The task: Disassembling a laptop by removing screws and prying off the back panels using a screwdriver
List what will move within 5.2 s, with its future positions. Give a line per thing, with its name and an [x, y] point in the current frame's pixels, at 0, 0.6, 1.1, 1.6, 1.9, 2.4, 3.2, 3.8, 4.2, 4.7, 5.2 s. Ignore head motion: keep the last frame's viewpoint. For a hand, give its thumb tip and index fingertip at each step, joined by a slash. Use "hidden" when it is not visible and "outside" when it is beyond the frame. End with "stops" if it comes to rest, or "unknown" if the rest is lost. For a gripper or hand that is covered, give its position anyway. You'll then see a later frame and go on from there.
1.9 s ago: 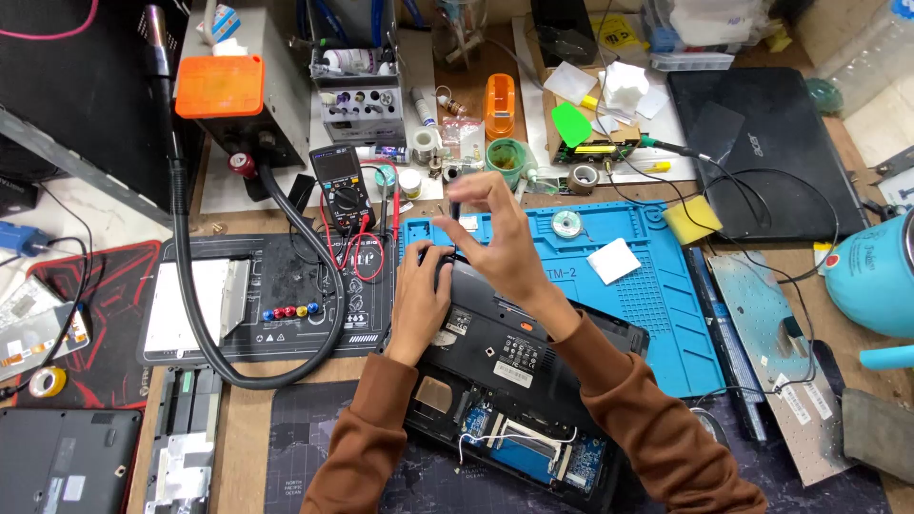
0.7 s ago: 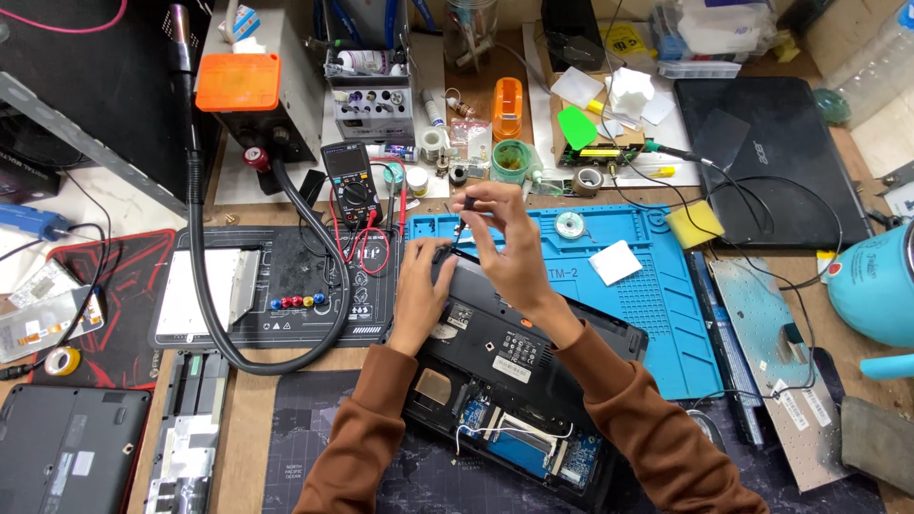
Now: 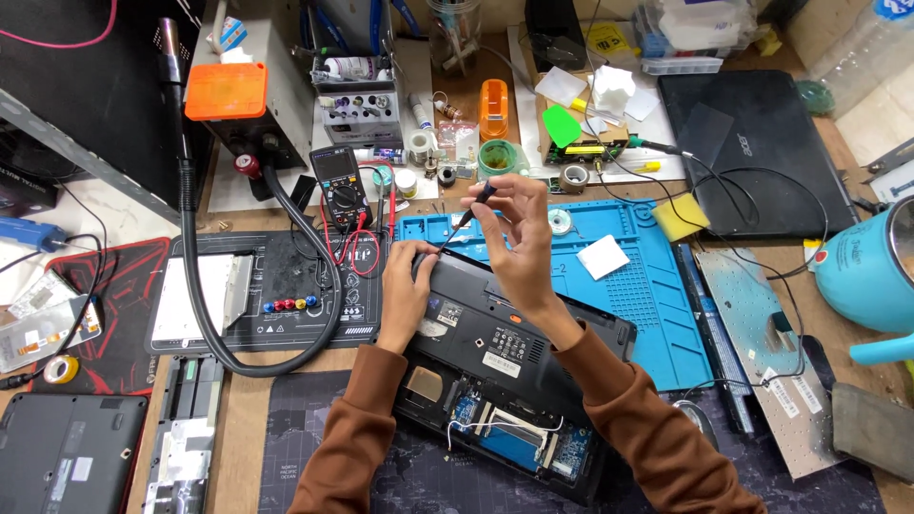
black laptop with open underside: [498, 370] [498, 371] [498, 369] [497, 368] [497, 368] [497, 368] [497, 368] [497, 368] [499, 372] [499, 369] [482, 355]
dark-handled precision screwdriver: [467, 216] [472, 217] [472, 217] [474, 215] [474, 215] [467, 209] [471, 210] [481, 216] [510, 227] [560, 284] [524, 255]
left hand: [432, 254]/[435, 252] [436, 255]/[434, 255] [436, 254]/[433, 254] [434, 252]/[432, 253] [420, 237]/[417, 238] [403, 230]/[401, 226] [402, 231]/[408, 220] [419, 238]/[415, 230] [445, 254]/[428, 244] [441, 251]/[423, 246] [400, 252]/[384, 254]
right hand: [478, 208]/[493, 179] [483, 208]/[500, 178] [482, 209]/[498, 178] [483, 209]/[500, 178] [489, 205]/[505, 177] [479, 204]/[494, 175] [482, 207]/[495, 180] [491, 211]/[507, 183] [518, 240]/[503, 220] [548, 301]/[556, 289] [514, 270]/[523, 254]

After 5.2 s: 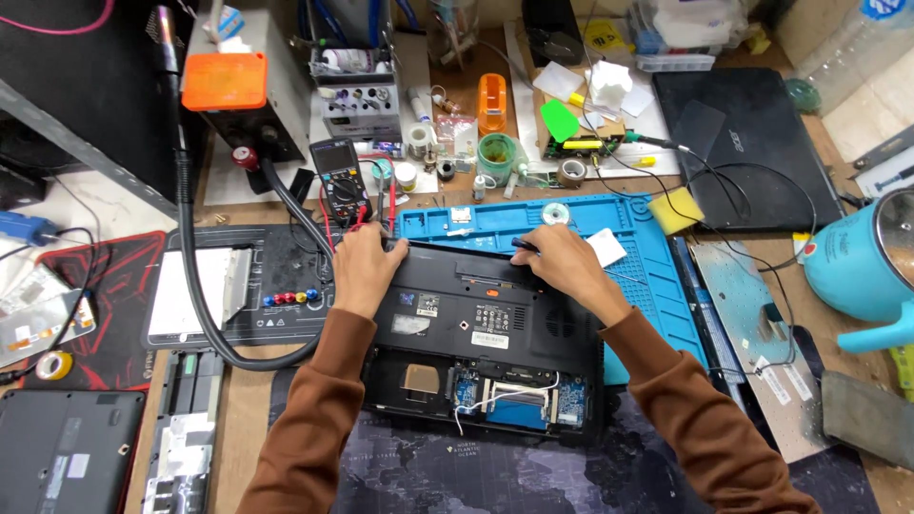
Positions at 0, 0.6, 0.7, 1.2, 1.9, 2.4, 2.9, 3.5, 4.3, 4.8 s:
dark-handled precision screwdriver: [526, 246] [524, 232] [529, 221] [630, 255] [662, 312] [644, 354] [645, 370] [658, 372] [652, 372] [650, 374]
left hand: [402, 243]/[386, 245] [412, 250]/[394, 234] [425, 250]/[410, 226] [572, 291]/[584, 270] [618, 359]/[618, 361] [608, 386]/[606, 384] [606, 391]/[602, 389] [643, 390]/[672, 360] [627, 382]/[665, 361] [654, 393]/[623, 380]
right hand: [516, 260]/[524, 245] [529, 243]/[528, 230] [540, 238]/[533, 225] [633, 240]/[658, 194] [657, 312]/[687, 279] [635, 359]/[664, 340] [638, 388]/[671, 368] [670, 385]/[672, 372] [663, 389]/[671, 375] [643, 400]/[672, 385]

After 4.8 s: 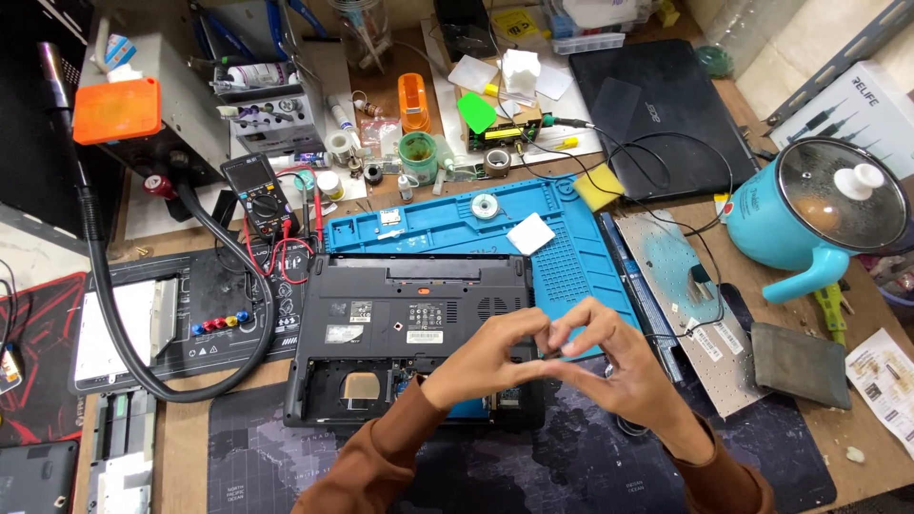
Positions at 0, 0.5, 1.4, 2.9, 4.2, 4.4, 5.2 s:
dark-handled precision screwdriver: [553, 347] [548, 347] [567, 336] [435, 263] stops
left hand: [563, 366]/[539, 357] [558, 379]/[550, 357] [532, 369]/[532, 362] [419, 306]/[426, 298] [349, 225]/[349, 222] [350, 225]/[351, 220] [303, 248]/[311, 241]
right hand: [551, 374]/[571, 355] [569, 353]/[562, 347] [590, 342]/[610, 314] [445, 270]/[425, 256] [432, 266]/[412, 257] stops

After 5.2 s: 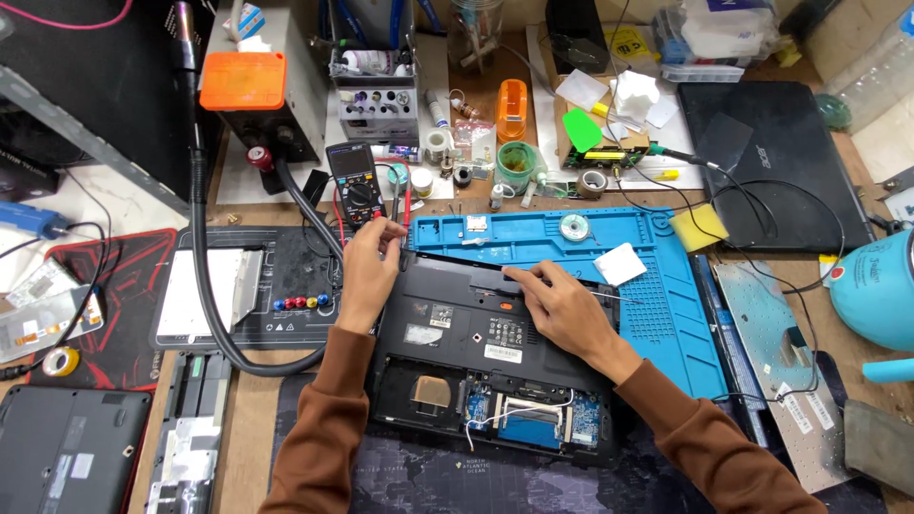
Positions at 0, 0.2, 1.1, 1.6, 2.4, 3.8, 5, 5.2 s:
dark-handled precision screwdriver: [531, 284] [525, 286] [400, 211] [392, 203] [367, 200] [377, 205] stops
left hand: [396, 242]/[406, 237] [377, 247]/[383, 242] [375, 228]/[387, 216] [387, 230]/[401, 220] [383, 214]/[400, 201] [391, 219]/[390, 218] [389, 220]/[387, 220] [395, 219]/[396, 220]
right hand: [528, 287]/[506, 272] [527, 288]/[503, 275] [407, 201]/[419, 172] [380, 209]/[396, 180] [360, 196]/[360, 180] [369, 211]/[372, 190] [366, 212]/[372, 187] [372, 202]/[373, 184]

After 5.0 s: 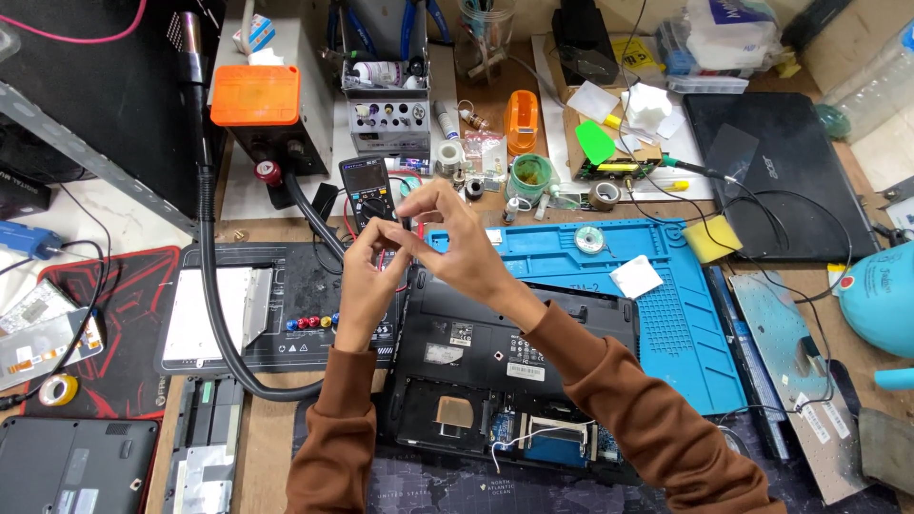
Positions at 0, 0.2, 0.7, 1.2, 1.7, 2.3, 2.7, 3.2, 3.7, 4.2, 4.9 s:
dark-handled precision screwdriver: [403, 227] [404, 227] [406, 229] [438, 228] [530, 219] [558, 286] [541, 305] [538, 306] [533, 292] [519, 306] [480, 369]
left hand: [412, 239]/[409, 239] [419, 239]/[419, 239] [426, 274]/[410, 255] [414, 276]/[414, 254] [440, 282]/[439, 272] [450, 272]/[450, 272] [431, 243]/[435, 236] [450, 241]/[453, 239] [453, 242]/[458, 237] [409, 325]/[415, 312] [391, 364]/[404, 340]
right hand: [393, 233]/[401, 209] [400, 224]/[402, 206] [399, 239]/[402, 203] [442, 223]/[450, 194] [539, 206]/[569, 173] [550, 296]/[522, 279] [545, 305]/[515, 293] [544, 303]/[514, 291] [540, 300]/[522, 284] [533, 311]/[514, 300] [483, 373]/[507, 351]

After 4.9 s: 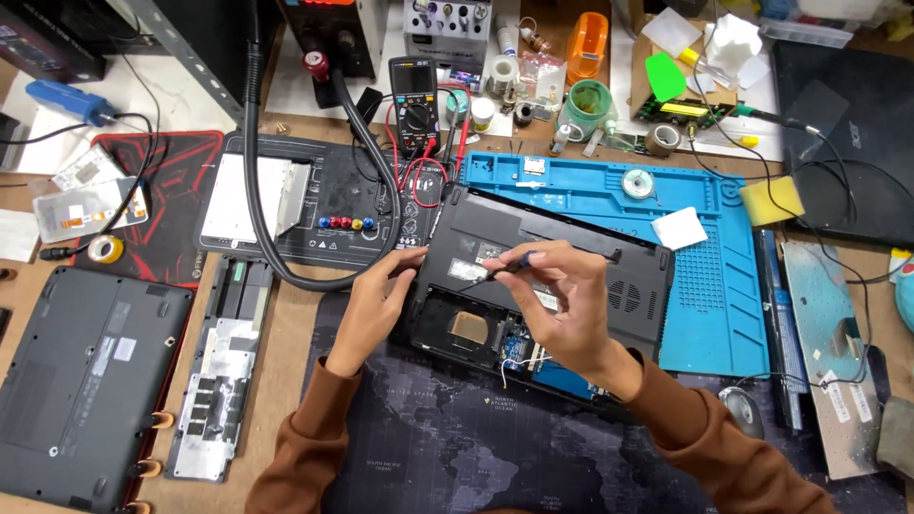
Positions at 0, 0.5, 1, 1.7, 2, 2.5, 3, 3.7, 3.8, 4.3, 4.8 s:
dark-handled precision screwdriver: [503, 270] [407, 275] [390, 296] [365, 314] hidden hidden hidden hidden hidden hidden hidden
left hand: [412, 267]/[427, 248] [385, 294]/[407, 271] [379, 312]/[398, 291] [374, 329]/[394, 299] [380, 331]/[381, 307] [379, 333]/[404, 308] [386, 335]/[398, 306] [379, 322]/[379, 328] [385, 330]/[389, 327] [379, 324]/[387, 284] [383, 324]/[386, 302]
right hand: [504, 277]/[533, 253] [419, 284]/[428, 268] [393, 307]/[398, 286] [362, 322]/[361, 311] [363, 338]/[358, 326] [366, 333]/[361, 318] [363, 324]/[356, 315] [357, 341]/[360, 316] [359, 327]/[360, 317] [369, 316]/[351, 309] [359, 340]/[352, 315]

